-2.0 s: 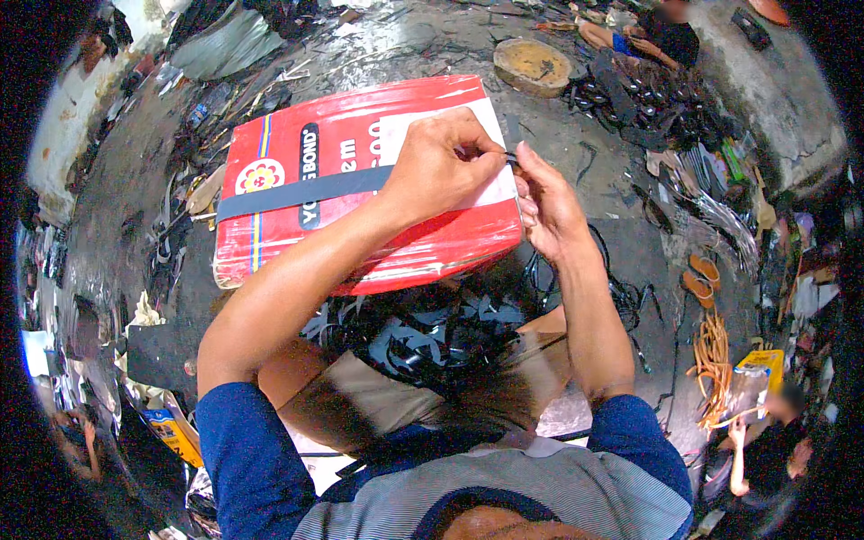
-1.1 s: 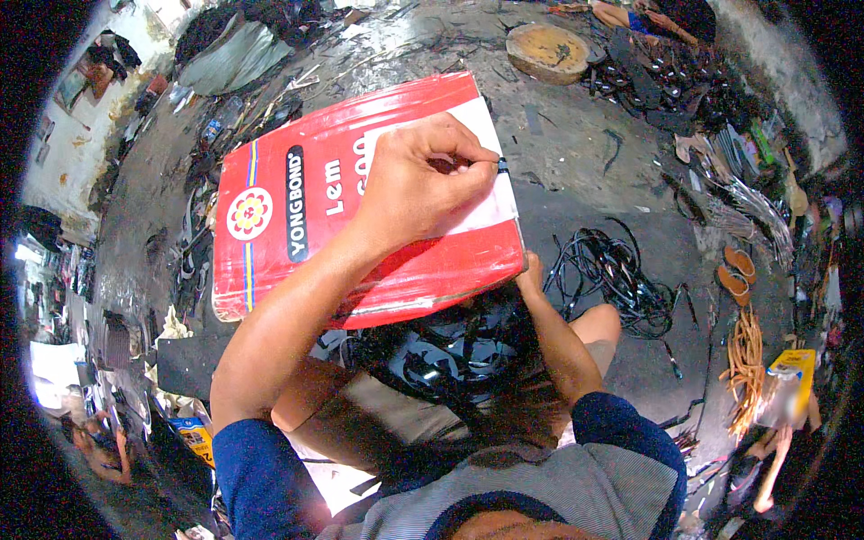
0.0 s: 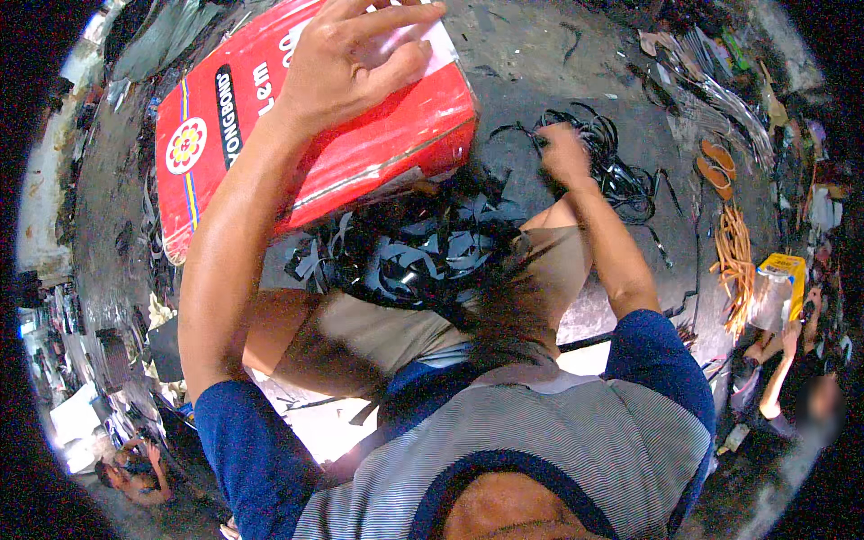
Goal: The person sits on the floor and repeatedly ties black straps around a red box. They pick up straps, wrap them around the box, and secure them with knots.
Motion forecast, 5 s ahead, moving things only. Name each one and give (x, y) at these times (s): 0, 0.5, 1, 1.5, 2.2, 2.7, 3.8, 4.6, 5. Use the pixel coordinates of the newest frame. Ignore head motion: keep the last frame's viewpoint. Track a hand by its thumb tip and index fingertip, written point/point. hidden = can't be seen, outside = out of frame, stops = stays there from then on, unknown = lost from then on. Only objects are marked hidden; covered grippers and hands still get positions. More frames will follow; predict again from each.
black strap: hidden (486, 222) (399, 267) (262, 130) (263, 104) (263, 103) (272, 102) (284, 106) (448, 40)
left hand: (414, 42)/(438, 12) (475, 261)/(474, 224) (398, 273)/(391, 244) (149, 217)/(148, 222) (391, 46)/(385, 29) (396, 47)/(395, 31) (406, 35)/(400, 36) (427, 22)/(421, 23) (423, 22)/(421, 27)
right hand: (550, 151)/(544, 132) (504, 212)/(510, 209) (537, 217)/(514, 135) (445, 56)/(450, 60) (408, 38)/(411, 9) (422, 38)/(427, 22) (425, 13)/(450, 14) outside (466, 108)/(471, 116)

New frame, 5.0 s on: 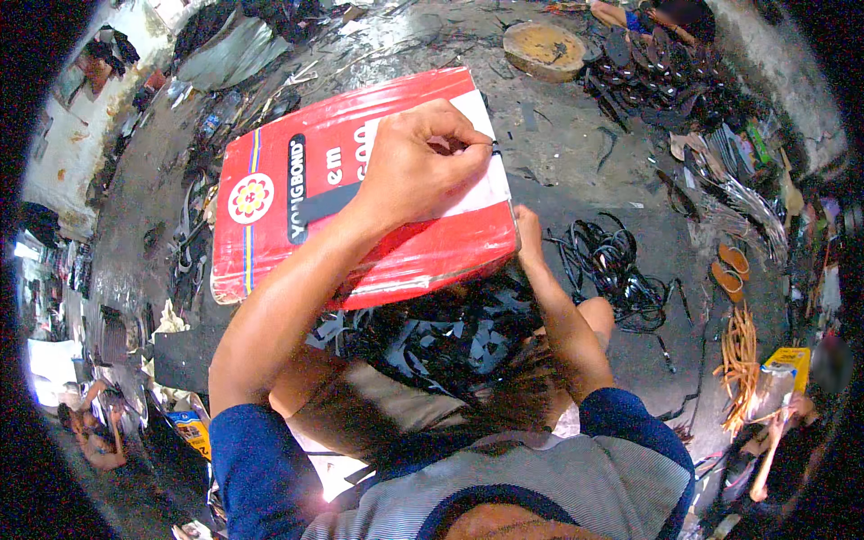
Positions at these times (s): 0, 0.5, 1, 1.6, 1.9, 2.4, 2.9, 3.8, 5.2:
black strap: (495, 148) (505, 216) (595, 240) hidden hidden hidden hidden hidden hidden
black strap: hidden hidden hidden (523, 361) (392, 264) (375, 181) (332, 201) (328, 196) (339, 201)
left hand: (479, 145)/(478, 149) (473, 155)/(482, 142) (485, 183)/(495, 138) (520, 374)/(526, 331) (269, 290)/(266, 294) (350, 144)/(339, 94) (453, 168)/(451, 155) (445, 160)/(444, 159) (479, 156)/(478, 157)
right hand: (502, 209)/(505, 218) (522, 261)/(526, 263) (602, 241)/(610, 234) (501, 374)/(504, 361) (539, 242)/(559, 239) (451, 165)/(456, 140) (472, 164)/(482, 149) (474, 152)/(487, 139) (498, 177)/(498, 189)

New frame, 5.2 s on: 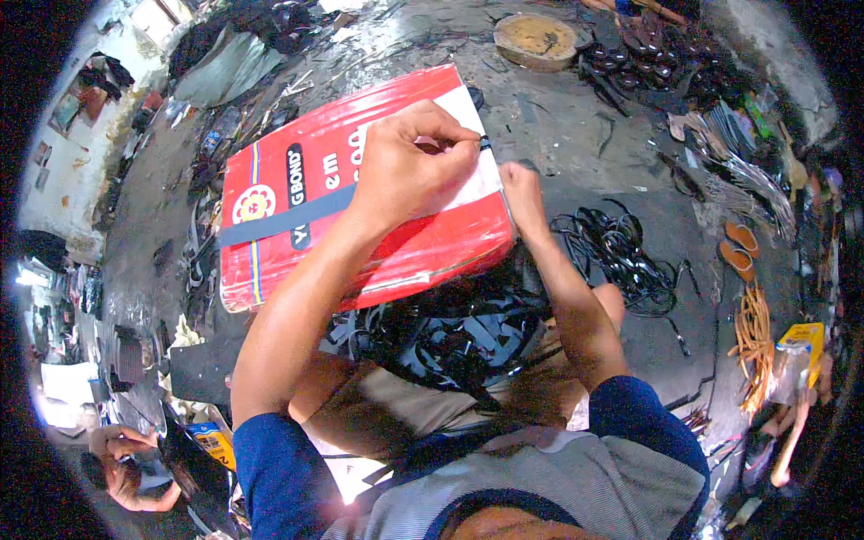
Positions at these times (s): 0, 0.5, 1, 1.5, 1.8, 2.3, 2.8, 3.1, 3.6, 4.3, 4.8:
black strap: (337, 201) (493, 187) (514, 173) (578, 232) hidden hidden hidden hidden hidden hidden hidden
black strap: hidden hidden hidden hidden hidden (486, 319) (289, 230) (271, 222) (352, 303) (333, 187) (330, 194)
left hand: (467, 144)/(467, 145) (473, 131)/(477, 131) (457, 138)/(471, 127) (460, 133)/(486, 106) (468, 244)/(492, 215) (471, 320)/(472, 284) (152, 221)/(157, 234) (141, 228)/(144, 244) (345, 310)/(341, 298) (220, 170)/(193, 139) (454, 147)/(448, 135)
right hand: (493, 165)/(495, 177) (510, 243)/(515, 247) (574, 225)/(580, 229) (583, 232)/(591, 231) (503, 277)/(515, 277) (480, 342)/(469, 339) (428, 249)/(451, 250) (471, 272)/(506, 265) (359, 377)/(331, 275) (453, 145)/(449, 126) (473, 140)/(478, 124)

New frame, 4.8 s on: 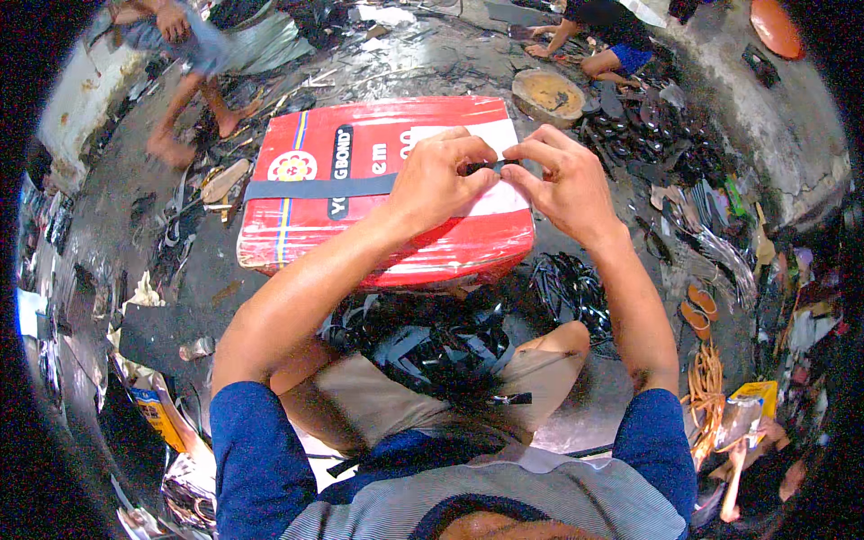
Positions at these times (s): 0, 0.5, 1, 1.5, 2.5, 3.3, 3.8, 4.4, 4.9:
black strap: (371, 185) (369, 177) (368, 179) (377, 176) (501, 173) (503, 224) (537, 219) hidden hidden
left hand: (492, 174)/(488, 163) (493, 179)/(491, 167) (488, 171)/(484, 168) (500, 166)/(494, 167) (503, 167)/(499, 167) (497, 170)/(505, 168) (499, 172)/(517, 163) (504, 204)/(524, 181) (459, 354)/(468, 302)
right hand: (510, 171)/(515, 160) (512, 185)/(515, 173) (505, 174)/(511, 164) (511, 153)/(516, 166) (485, 222)/(484, 230) (514, 272)/(519, 276) (576, 277)/(582, 278) (504, 314)/(507, 313) (532, 361)/(527, 327)

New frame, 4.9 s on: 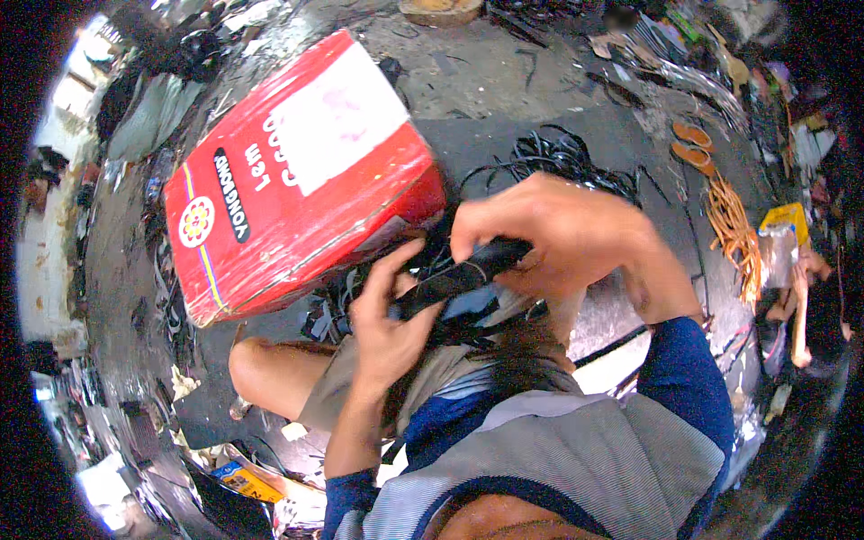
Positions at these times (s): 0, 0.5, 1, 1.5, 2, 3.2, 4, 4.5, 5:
black strap: (456, 279) (239, 188) (255, 194) (249, 193) (252, 195) (273, 181) (433, 97) (449, 152) (480, 120)
left hand: (435, 301)/(414, 245) (135, 282)/(127, 278) (358, 116)/(349, 112) (358, 129)/(354, 123) (351, 124)/(349, 128) (389, 89)/(387, 92) (391, 88)/(390, 90) (377, 102)/(386, 89) (373, 102)/(388, 88)
right hand: (501, 286)/(475, 250) (348, 104)/(359, 102) (367, 104)/(368, 93) (376, 115)/(373, 102) (375, 112)/(377, 99) (399, 45)/(415, 71) (448, 171)/(453, 175) (468, 210)/(475, 208) (576, 163)/(581, 161)

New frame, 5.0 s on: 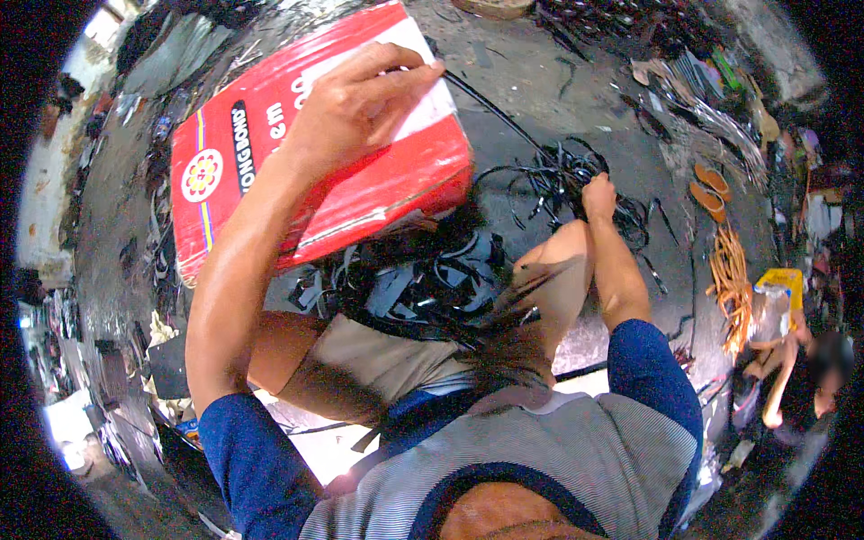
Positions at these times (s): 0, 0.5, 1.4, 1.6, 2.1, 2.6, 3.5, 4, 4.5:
black strap: hidden hidden (405, 315) (315, 251) (273, 152) (280, 156) (273, 147) stops
left hand: (414, 86)/(432, 74) (424, 112)/(440, 71) (398, 331)/(375, 336) (160, 272)/(188, 261) (106, 201)/(102, 193) (403, 100)/(390, 82) (404, 104)/(398, 88) (403, 95)/(396, 91) (398, 97)/(393, 100)
right hand: (592, 181)/(597, 180) (476, 240)/(465, 217) (498, 346)/(417, 238) (398, 294)/(380, 244) (398, 90)/(411, 88) (419, 87)/(419, 63) (425, 99)/(430, 83) (428, 90)/(426, 73) (427, 88)/(426, 80)

